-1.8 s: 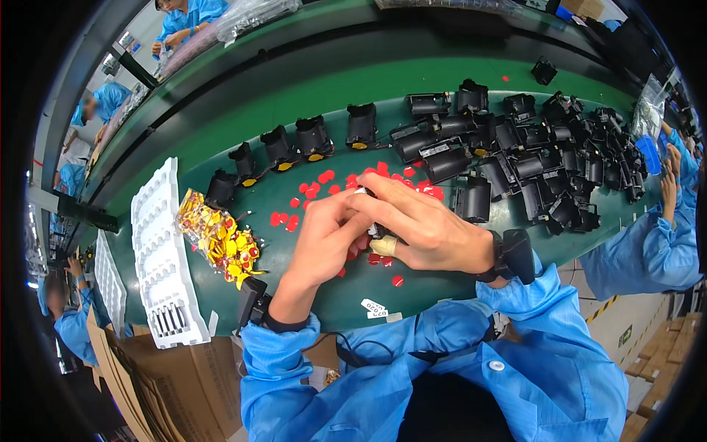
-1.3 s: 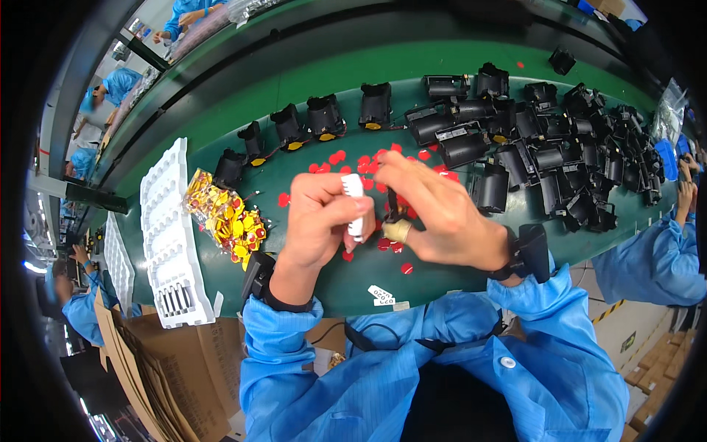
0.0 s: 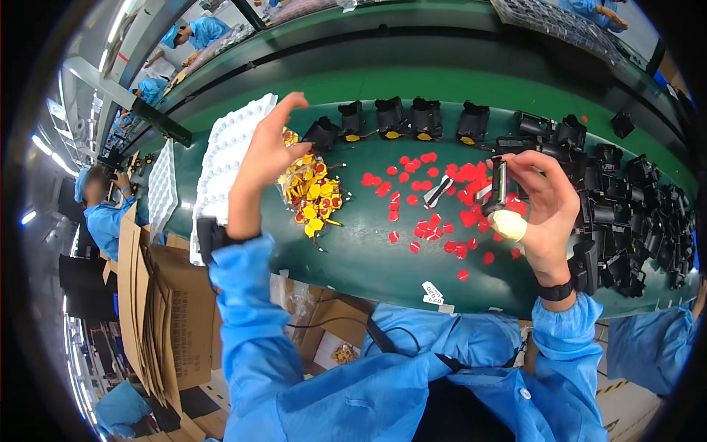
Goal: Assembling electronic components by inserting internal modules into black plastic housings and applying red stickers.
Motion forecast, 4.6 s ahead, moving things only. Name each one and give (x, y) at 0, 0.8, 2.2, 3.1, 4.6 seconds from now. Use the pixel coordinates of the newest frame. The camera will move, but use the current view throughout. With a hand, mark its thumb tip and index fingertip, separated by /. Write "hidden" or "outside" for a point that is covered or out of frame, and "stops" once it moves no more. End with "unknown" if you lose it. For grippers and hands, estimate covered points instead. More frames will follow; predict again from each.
black plastic housing: (350, 119) (383, 111) (464, 214) (474, 205) (455, 189)
slim black roller module: (497, 185) (520, 177) (492, 215) (501, 213) (480, 188)
left hand: (312, 140)/(306, 105) (381, 141)/(380, 86) (453, 236)/(471, 183) (459, 234)/(490, 164) (453, 174)/(454, 150)
right hand: (492, 219)/(514, 159) (512, 211)/(539, 151) (494, 253)/(498, 202) (494, 238)/(510, 200) (455, 237)/(460, 186)

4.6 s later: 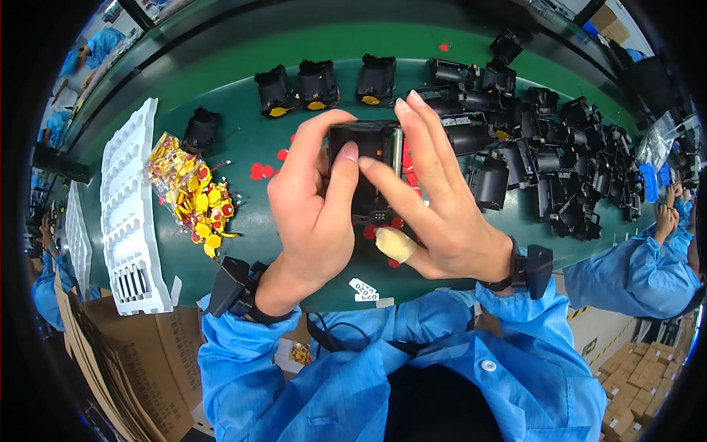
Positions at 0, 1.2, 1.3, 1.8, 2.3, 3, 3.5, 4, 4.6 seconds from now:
black plastic housing: (362, 166) (392, 186) (391, 186) (353, 121) (309, 33) (235, 55) stops
slim black roller module: (395, 160) (412, 199) (410, 199) (382, 124) (321, 33) hidden hidden hidden hidden
left hand: (356, 148)/(353, 116) (371, 171)/(373, 139) (371, 172)/(375, 141) (350, 104)/(352, 79) (305, 29)/(305, 19) (175, 137)/(175, 138) (199, 202)/(198, 204) (262, 189)/(259, 187) (262, 102)/(244, 121)
right hand: (373, 229)/(368, 163) (414, 187)/(429, 193) (413, 187)/(427, 198) (469, 136)/(449, 162) (432, 140)/(432, 151) (429, 161)/(431, 163) (414, 164)/(422, 162) (399, 169)/(398, 164) (451, 142)/(452, 135)

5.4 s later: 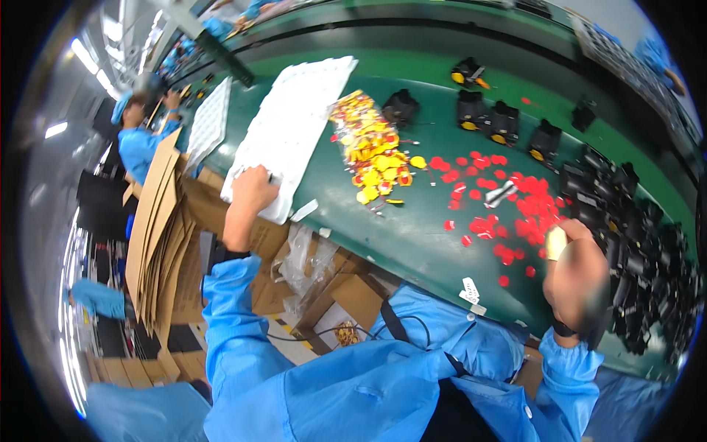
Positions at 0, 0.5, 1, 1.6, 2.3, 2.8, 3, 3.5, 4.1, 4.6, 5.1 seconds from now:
black plastic housing: (471, 109) (471, 109) (471, 109) (471, 109) (471, 109) (471, 109) (471, 109) (471, 109) (481, 111) (534, 213) (528, 214)
slim black roller module: (275, 177) (274, 170) (528, 231) (538, 236) (591, 202) (546, 221) (543, 223) (538, 233) (569, 216) (557, 220) (549, 226)
black-and-white striped paper strip: hidden (272, 167) (525, 229) (535, 223) (506, 193) hidden hidden hidden (523, 222) stops
left hand: (272, 186)/(262, 182) (286, 176)/(278, 176) (523, 230)/(531, 223) (550, 235)/(544, 241) (509, 207)/(490, 202) (558, 215)/(562, 227) (553, 219)/(548, 232) (549, 212)/(546, 230) (474, 137)/(481, 90) (504, 227)/(547, 184) (502, 226)/(537, 185)
right hand: (556, 236)/(559, 227) (535, 243)/(544, 227) (514, 260)/(537, 195) (519, 253)/(548, 205) (564, 211)/(606, 181) (533, 261)/(566, 180) (532, 258)/(567, 188) (526, 260)/(560, 201) (544, 245)/(585, 195) (541, 247)/(568, 200) (543, 250)/(558, 209)

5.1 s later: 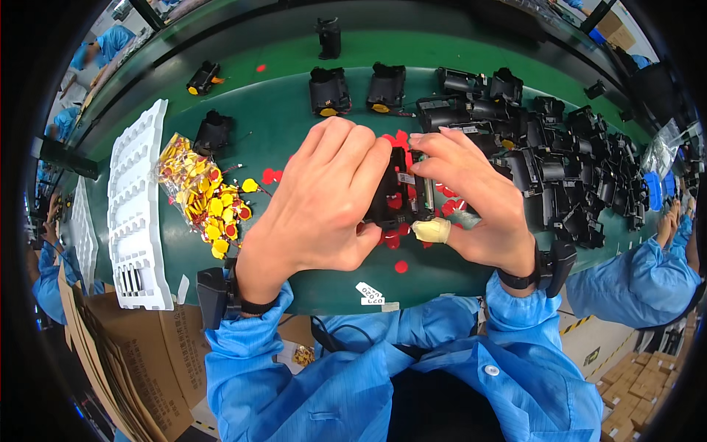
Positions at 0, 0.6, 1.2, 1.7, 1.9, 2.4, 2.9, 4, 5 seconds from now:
black plastic housing: (387, 190) (389, 194) (378, 172) (408, 206) (421, 204) (415, 209) (438, 185) (344, 27) (344, 27)
black plastic housing: (328, 39) (328, 39) (328, 39) (328, 39) (328, 39) (328, 39) (328, 39) (250, 65) (270, 70)
slim black roller module: (423, 188) (422, 194) (404, 167) (429, 174) (436, 180) (429, 186) (445, 170) hidden hidden
left hand: (363, 215)/(382, 151) (386, 227)/(396, 150) (390, 206)/(378, 129) (394, 226)/(416, 161) (396, 233)/(422, 175) (395, 236)/(410, 166) (399, 213)/(413, 133) (262, 47)/(248, 46) (161, 162)/(154, 157)
right hand: (429, 217)/(422, 168) (417, 235)/(419, 170) (401, 222)/(386, 168) (418, 189)/(426, 187) (420, 190)/(436, 192) (427, 200)/(439, 208) (456, 172)/(456, 187) (456, 167)/(463, 151) (452, 172)/(450, 158)

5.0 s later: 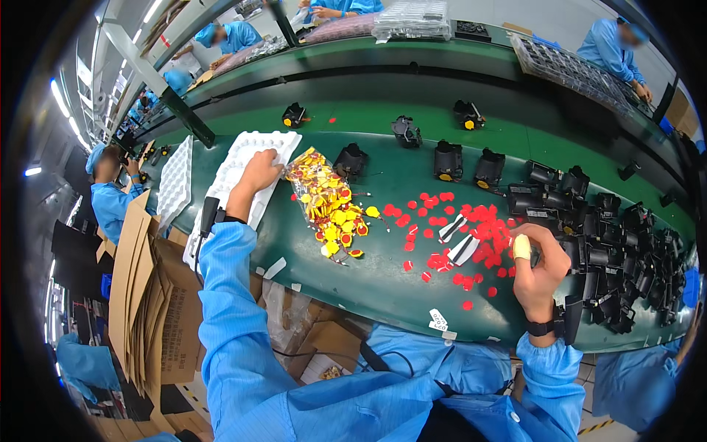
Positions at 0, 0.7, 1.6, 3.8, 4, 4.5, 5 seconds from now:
black plastic housing: (407, 131) (407, 131) (407, 131) (407, 131) (407, 131) (469, 213) (477, 236)
yellow wired disc speaker: (372, 212) (372, 212) (375, 213) (545, 209) (549, 210) (511, 240) (483, 248)
left hand: (279, 165)/(273, 157) (312, 109)/(301, 95) (368, 213)/(362, 204) (467, 283)/(457, 277) (471, 213)/(449, 209) (465, 213)/(464, 214) (469, 269)/(475, 247)
right hand: (520, 244)/(521, 233) (522, 243)/(526, 235) (504, 247)/(506, 236) (563, 213)/(545, 225) (559, 217)/(546, 226) (518, 245)/(510, 248) (493, 257)/(497, 255)

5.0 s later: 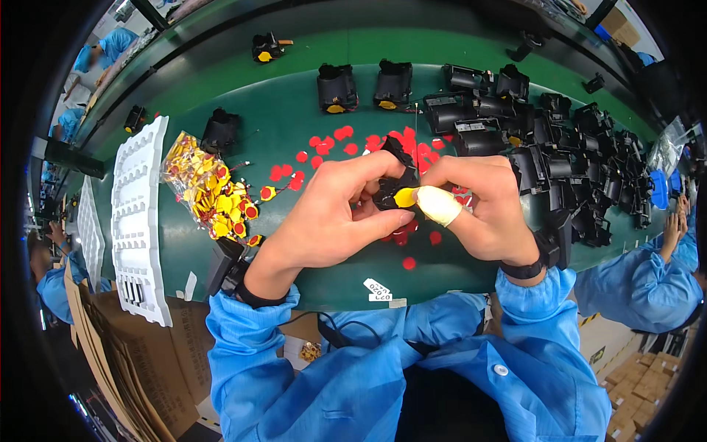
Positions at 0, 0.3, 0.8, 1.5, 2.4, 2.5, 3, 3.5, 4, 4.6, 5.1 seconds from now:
black plastic housing: (395, 177) (399, 171) (409, 181) (417, 157) (355, 22) stops
slim black roller module: (141, 293) (141, 293) (141, 293) (141, 293) (130, 288) (129, 287) (123, 285) (376, 253) (379, 245) (430, 173) hidden
black-and-white striped paper strip: hidden hidden hidden hidden hidden hidden hidden (359, 247) (367, 246) (359, 170) (362, 174)
yellow wired disc speaker: (405, 198) (407, 195) (413, 189) (422, 178) (365, 33) stops
left hand: (397, 220)/(397, 189) (398, 211)/(397, 191) (399, 213)/(402, 196) (399, 169)/(407, 155) (171, 117)/(167, 109) (129, 196)/(126, 196) (134, 285)/(129, 282) (380, 263)/(385, 234) (379, 255)/(375, 244) (366, 179)/(341, 176) (292, 42)/(284, 39)
right hand: (425, 201)/(430, 195) (422, 202)/(432, 198) (417, 211)/(406, 139) (420, 192)/(414, 123) (479, 152)/(460, 121) (479, 158)/(458, 127) (461, 175)/(443, 152) (388, 280)/(359, 236) (394, 262)/(383, 212) (416, 203)/(440, 127) (432, 181)/(457, 119)

